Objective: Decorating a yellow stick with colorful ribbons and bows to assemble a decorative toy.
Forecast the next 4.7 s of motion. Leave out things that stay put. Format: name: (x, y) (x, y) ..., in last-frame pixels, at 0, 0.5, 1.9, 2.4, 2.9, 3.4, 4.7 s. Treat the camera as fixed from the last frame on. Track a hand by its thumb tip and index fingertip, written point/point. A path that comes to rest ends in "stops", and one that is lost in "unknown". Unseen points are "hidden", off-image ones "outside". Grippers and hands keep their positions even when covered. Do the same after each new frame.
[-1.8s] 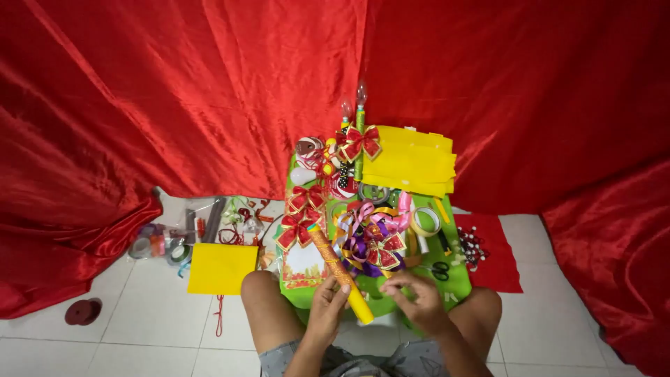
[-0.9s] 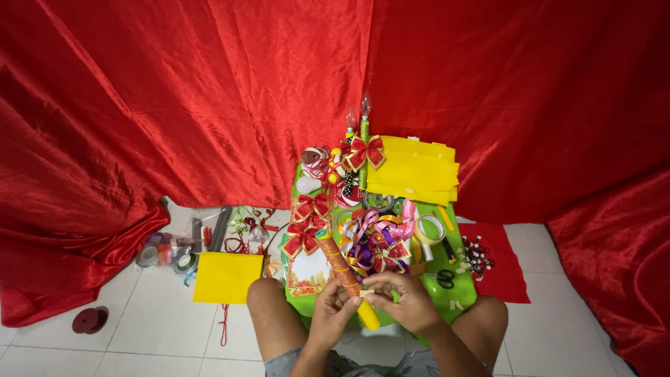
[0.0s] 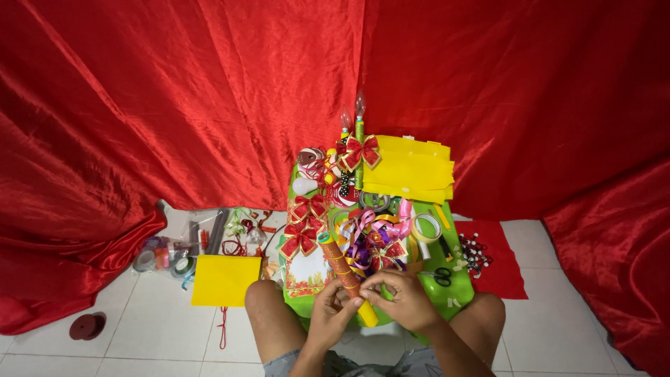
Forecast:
yellow stick wrapped in orange ribbon: (348, 280) (349, 280) (366, 288) (353, 277) (357, 280) (353, 286) (345, 288)
left hand: (360, 302)/(357, 283) (361, 302)/(359, 283) (371, 311)/(380, 297) (359, 296)/(365, 279) (364, 297)/(369, 276) (362, 297)/(367, 286) (346, 287)/(353, 273)
right hand: (364, 297)/(362, 291) (366, 298)/(366, 292) (376, 303)/(352, 265) (380, 281)/(357, 256) (388, 309)/(371, 312) (381, 315)/(364, 311) (371, 319)/(359, 313)

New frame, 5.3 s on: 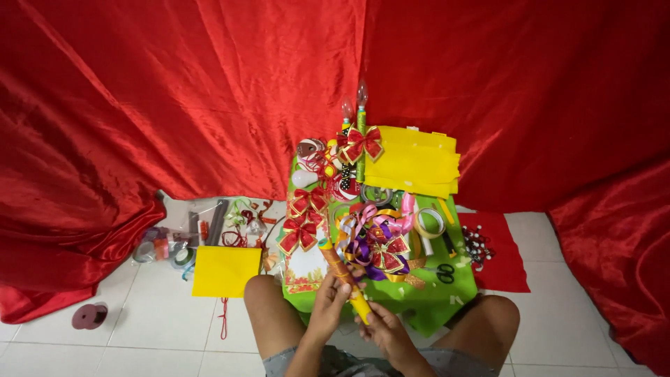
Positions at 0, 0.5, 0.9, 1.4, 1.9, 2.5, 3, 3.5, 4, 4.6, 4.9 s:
yellow stick wrapped in orange ribbon: (347, 282) (349, 290) (315, 289) (295, 295) (313, 292) (347, 268) (357, 272) (347, 274) (317, 272) (324, 289) (320, 284)
pink satin ribbon: (387, 217) (387, 217) (387, 217) (387, 217) (387, 217) (387, 217) (387, 217) (387, 217) (387, 217) (375, 215) (374, 213)
left hand: (349, 287)/(351, 267) (322, 274)/(332, 248) (309, 281)/(325, 266) (285, 283)/(300, 276) (302, 277)/(318, 272) (339, 253)/(356, 248) (368, 279)/(366, 265) (359, 278)/(356, 261) (324, 272)/(326, 262) (333, 292)/(333, 279) (326, 286)/(328, 275)
right hand: (370, 316)/(360, 304) (375, 315)/(360, 319) (347, 319)/(332, 320) (348, 231)/(344, 223) (339, 220)/(332, 218) (379, 290)/(356, 295) (375, 304)/(370, 290) (364, 309)/(360, 294) (372, 273)/(366, 264) (388, 215)/(389, 218) (376, 236)/(383, 205)

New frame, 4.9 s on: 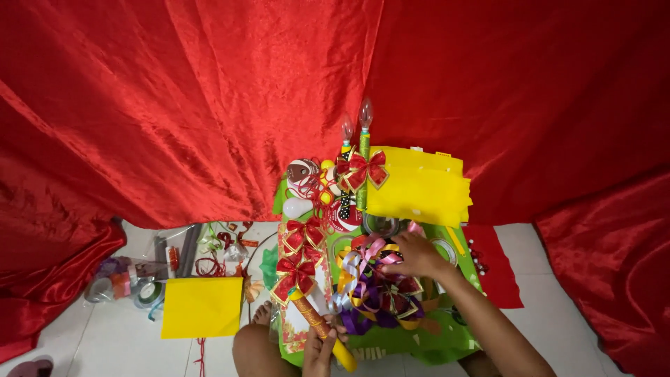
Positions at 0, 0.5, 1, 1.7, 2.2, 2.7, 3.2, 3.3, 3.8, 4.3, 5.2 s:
yellow stick wrapped in orange ribbon: (323, 330) (323, 340) (327, 340) (320, 344) (326, 342) (360, 358) outside (376, 374) (303, 353) (308, 343) (325, 343)
small teal cap: hidden hidden hidden hidden hidden (415, 264) (426, 346) (430, 333) hidden hidden hidden
golden yellow satin ribbon: hidden (401, 280) (412, 265) (398, 260) stops
pink satin ribbon: (385, 249) (390, 259) (404, 264) (418, 269) stops
left hand: (331, 333)/(332, 317) (333, 343)/(334, 326) (336, 342)/(337, 326) (329, 347)/(330, 330) (336, 345)/(335, 328) (373, 373)/(369, 341) outside/(383, 366) outside/(379, 359) (316, 360)/(309, 335) (321, 351)/(313, 328) (338, 358)/(330, 333)
right hand: (385, 271)/(389, 233) (427, 270)/(409, 269) (420, 289)/(406, 260) (394, 248)/(398, 239) (398, 250)/(386, 235) (418, 269)/(414, 261) (430, 355)/(436, 344) (431, 341)/(439, 324) (423, 230)/(423, 227) (402, 233)/(412, 236) (400, 235)/(406, 220)

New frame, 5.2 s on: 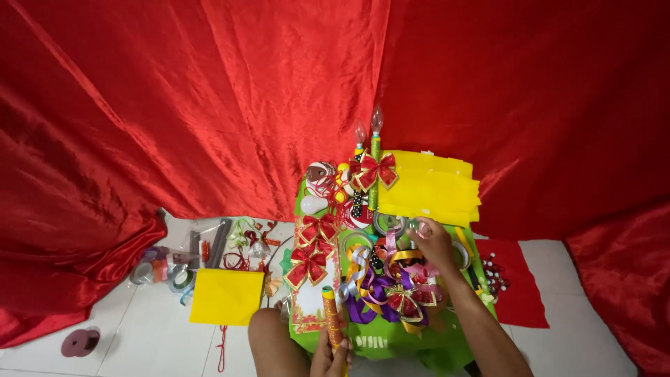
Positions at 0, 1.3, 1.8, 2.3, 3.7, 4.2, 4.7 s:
yellow stick wrapped in orange ribbon: (334, 329) (386, 367) (390, 374) (384, 364) stops
clear flame-shaped light bulb: (421, 227) (407, 310) (416, 328) (415, 328) (404, 306) (405, 303) (409, 307)
left hand: (345, 343)/(339, 320) outside/(391, 355) outside/(396, 361) outside/(388, 353) stops
right hand: (409, 233)/(416, 220) (408, 332)/(411, 283) (428, 321)/(409, 291) (424, 323)/(408, 289) (407, 300)/(394, 275) (399, 302)/(399, 278) (405, 302)/(403, 279)

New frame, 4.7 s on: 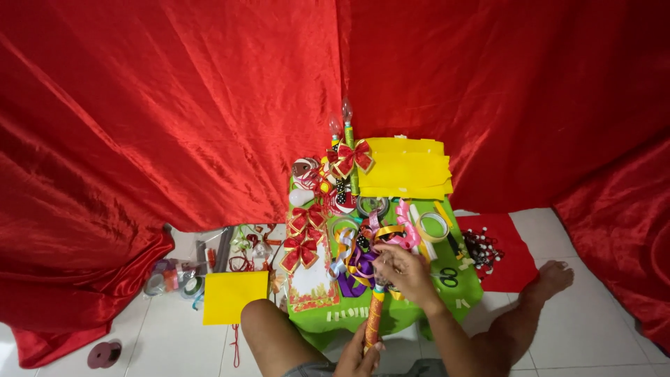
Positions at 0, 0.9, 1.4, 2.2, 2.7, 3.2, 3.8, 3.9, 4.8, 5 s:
yellow stick wrapped in orange ribbon: (373, 327) (325, 284) (348, 278) (345, 291) (347, 296) (347, 299) (325, 298) (323, 302) (312, 306) (310, 305)
clear flame-shaped light bulb: (382, 269) (281, 232) (313, 225) (300, 247) (302, 256) (301, 261) (285, 264) (275, 266) (262, 270) (259, 271)
golden yellow satin ribbon: (389, 230) (389, 230) (389, 230) (389, 230) (389, 230) (389, 230) (389, 230) (389, 230) (355, 245) (342, 240)
silver satin ribbon: (341, 251) (341, 251) (341, 251) (341, 251) (341, 251) (341, 251) (341, 251) (341, 251) (389, 223) (371, 223)
left hand: (378, 347)/(373, 319) (335, 289)/(331, 268) (360, 287)/(353, 269) (337, 289)/(333, 275) (341, 296)/(337, 284) (342, 301)/(337, 287) (331, 308)/(329, 301) (325, 307)/(324, 304) (314, 306)/(315, 296) (312, 307)/(311, 295)
right hand: (377, 265)/(375, 245) (357, 323)/(346, 307) (371, 320)/(361, 310) (371, 323)/(375, 296) (359, 319)/(361, 298) (358, 323)/(362, 304) (347, 320)/(347, 299) (358, 294)/(347, 288) (373, 243)/(377, 228) (354, 236)/(356, 223)

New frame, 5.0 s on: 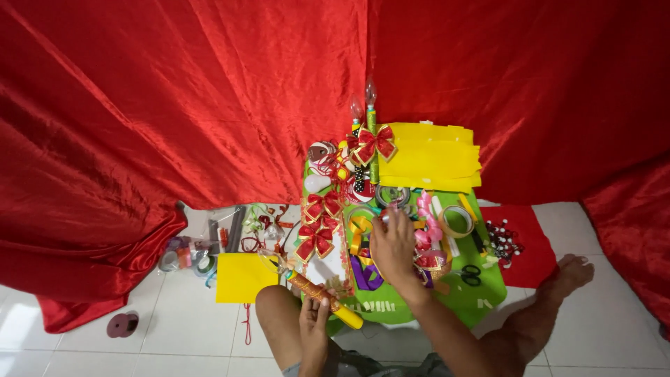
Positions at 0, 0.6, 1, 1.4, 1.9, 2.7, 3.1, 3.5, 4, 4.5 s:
yellow stick wrapped in orange ribbon: (323, 298) (320, 297) (331, 291) (338, 284) (330, 291) (342, 287) (363, 282) (368, 285) (353, 290) (332, 291)
clear flame-shaped light bulb: (271, 262) (267, 261) (278, 251) (282, 238) (275, 245) (292, 244) (323, 227) (328, 230) (321, 235) (301, 232)
golden yellow satin ribbon: (359, 232) (363, 220) (379, 196) (388, 230) (374, 241) (380, 232) stops
silver satin ribbon: (390, 216) (378, 211) (395, 226) (387, 225) stops
left hand: (325, 301)/(324, 288) (321, 300)/(322, 289) (332, 294)/(332, 280) (335, 283)/(338, 269) (326, 290)/(330, 276) (339, 288)/(342, 275) (363, 285)/(368, 275) (379, 300)/(374, 284) (364, 307)/(363, 287) (340, 298)/(344, 286)
right hand: (372, 229)/(374, 215) (369, 213)/(364, 208) (405, 199)/(397, 189) (391, 220)/(382, 210) (382, 247)/(374, 219) (397, 307)/(389, 294) (393, 317)/(380, 307) (387, 321)/(382, 303) (373, 327)/(370, 315) (358, 322)/(353, 311)

